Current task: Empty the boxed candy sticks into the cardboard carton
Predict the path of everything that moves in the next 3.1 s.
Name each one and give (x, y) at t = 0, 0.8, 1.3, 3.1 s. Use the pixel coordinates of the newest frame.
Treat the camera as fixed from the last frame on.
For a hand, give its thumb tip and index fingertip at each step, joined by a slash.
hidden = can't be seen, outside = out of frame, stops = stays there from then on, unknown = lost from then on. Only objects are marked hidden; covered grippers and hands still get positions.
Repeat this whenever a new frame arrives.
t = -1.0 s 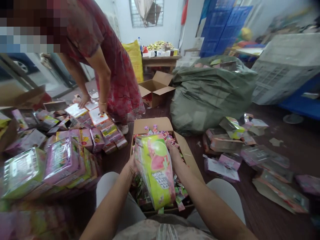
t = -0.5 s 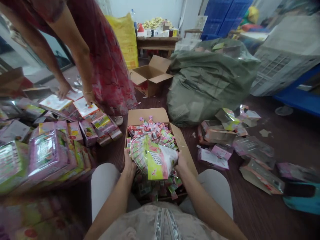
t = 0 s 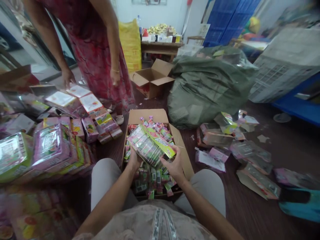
green and pink candy box: (151, 145) (160, 134) (163, 124) (242, 185)
bunch of green wrapped candy sticks: (146, 149) (150, 145) (152, 142) (154, 154)
left hand: (128, 142)/(141, 138) (136, 121)/(144, 122) (134, 119)/(141, 119) (147, 154)/(148, 142)
right hand: (160, 157)/(171, 146) (164, 153)/(178, 141) (169, 135)/(180, 125) (164, 158)/(175, 146)

